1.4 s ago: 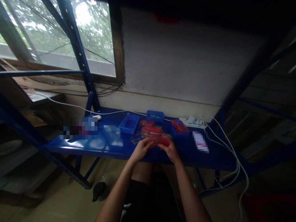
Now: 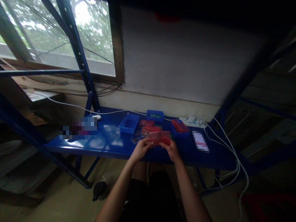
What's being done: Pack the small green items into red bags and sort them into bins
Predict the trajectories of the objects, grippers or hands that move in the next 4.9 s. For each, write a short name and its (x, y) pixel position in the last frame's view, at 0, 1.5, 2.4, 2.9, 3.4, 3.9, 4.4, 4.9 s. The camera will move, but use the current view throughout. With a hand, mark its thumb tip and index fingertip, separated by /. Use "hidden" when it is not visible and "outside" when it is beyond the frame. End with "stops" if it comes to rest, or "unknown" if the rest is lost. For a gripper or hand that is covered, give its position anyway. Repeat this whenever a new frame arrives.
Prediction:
red plastic bag of small parts: (160, 138) (158, 139) (158, 140) (158, 143) stops
left hand: (155, 142)/(154, 145) (152, 139)/(154, 139) (152, 140)/(152, 138) (154, 140)/(153, 141) (152, 141)/(152, 144) (151, 142)/(151, 147) stops
right hand: (160, 142)/(160, 140) (161, 140)/(160, 139) (169, 136)/(166, 130) (160, 142)/(159, 139) (159, 143)/(157, 141) (157, 146)/(154, 147) (158, 146)/(154, 146) (158, 143)/(157, 142)

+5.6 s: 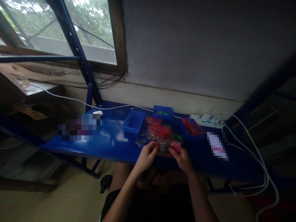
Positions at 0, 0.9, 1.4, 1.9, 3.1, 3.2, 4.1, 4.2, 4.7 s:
red plastic bag of small parts: (168, 148) (168, 148) (168, 148) (169, 148) (191, 127) stops
red plastic bag of small parts: (159, 132) (159, 132) (159, 132) (159, 132) (159, 132) (158, 132) (158, 133) (159, 134) (172, 137)
left hand: (160, 145)/(160, 149) (160, 145)/(161, 147) (160, 145)/(161, 147) (161, 145)/(162, 146) (161, 145)/(162, 146) (161, 145)/(162, 146) (160, 145)/(162, 147) (161, 145)/(163, 147) (161, 145)/(164, 142)
right hand: (169, 148)/(167, 145) (168, 149)/(165, 146) (169, 149)/(166, 145) (169, 149)/(166, 145) (174, 135)/(171, 130) (168, 137)/(164, 130) (166, 136)/(163, 134) (166, 137)/(163, 135) (180, 142)/(179, 141)

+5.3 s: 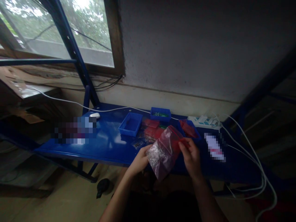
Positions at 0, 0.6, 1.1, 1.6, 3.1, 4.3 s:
left hand: (157, 155)/(161, 151) (159, 157)/(161, 155) (162, 153)/(163, 155) (160, 154)/(160, 158) (159, 150)/(158, 152) (160, 153)/(160, 146)
right hand: (178, 142)/(178, 142) (174, 150)/(174, 145) (171, 154)/(173, 140) (166, 158)/(166, 146) (172, 150)/(169, 149) (171, 151)/(168, 150)

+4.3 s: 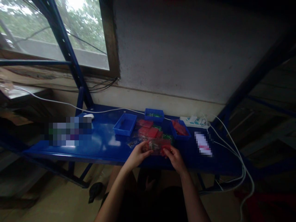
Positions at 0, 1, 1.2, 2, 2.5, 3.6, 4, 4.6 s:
left hand: (153, 150)/(154, 144) (153, 148)/(155, 149) (152, 147)/(154, 145) (153, 147)/(152, 145) (153, 148)/(151, 148) (157, 154)/(155, 139) (153, 147)/(150, 152) (151, 146)/(148, 146)
right hand: (163, 148)/(161, 147) (164, 149)/(161, 153) (166, 149)/(162, 145) (165, 149)/(162, 149) (164, 148)/(162, 147) (158, 167)/(156, 157) (161, 156)/(158, 148) (165, 150)/(161, 148)

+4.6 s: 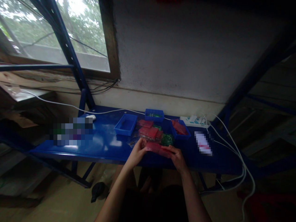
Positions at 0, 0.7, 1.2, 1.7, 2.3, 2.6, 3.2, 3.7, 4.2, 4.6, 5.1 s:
red plastic bag of small parts: (158, 149) (159, 147) (178, 127) stops
clear bag of green items: (167, 140) (167, 140) (167, 140) (167, 140) (167, 140) (161, 144) (156, 146) stops
left hand: (151, 145)/(148, 146) (152, 145)/(152, 150) (152, 146)/(154, 148) (153, 147)/(154, 148) (153, 147)/(153, 148) (154, 148)/(155, 144) (153, 147)/(152, 149) (153, 149)/(149, 154) (154, 148)/(149, 154) (153, 148)/(151, 153) (153, 147)/(152, 152)
right hand: (165, 150)/(161, 148) (163, 149)/(166, 136) (182, 129)/(179, 127) (167, 142)/(166, 137) (173, 136)/(170, 136) (166, 143)/(162, 143) (155, 149)/(155, 150) stops

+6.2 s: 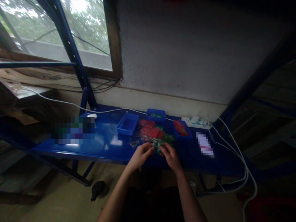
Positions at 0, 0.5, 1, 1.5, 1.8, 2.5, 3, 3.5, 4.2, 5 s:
left hand: (155, 147)/(155, 149) (155, 147)/(156, 149) (154, 147)/(153, 143) (155, 147)/(153, 151) (155, 147)/(152, 151) (155, 149)/(158, 149) (154, 148)/(155, 147) stops
right hand: (160, 146)/(158, 147) (161, 146)/(159, 150) (167, 146)/(159, 144) (159, 150)/(159, 149) (159, 149)/(158, 148) (159, 151)/(157, 144) (162, 150)/(158, 148) stops

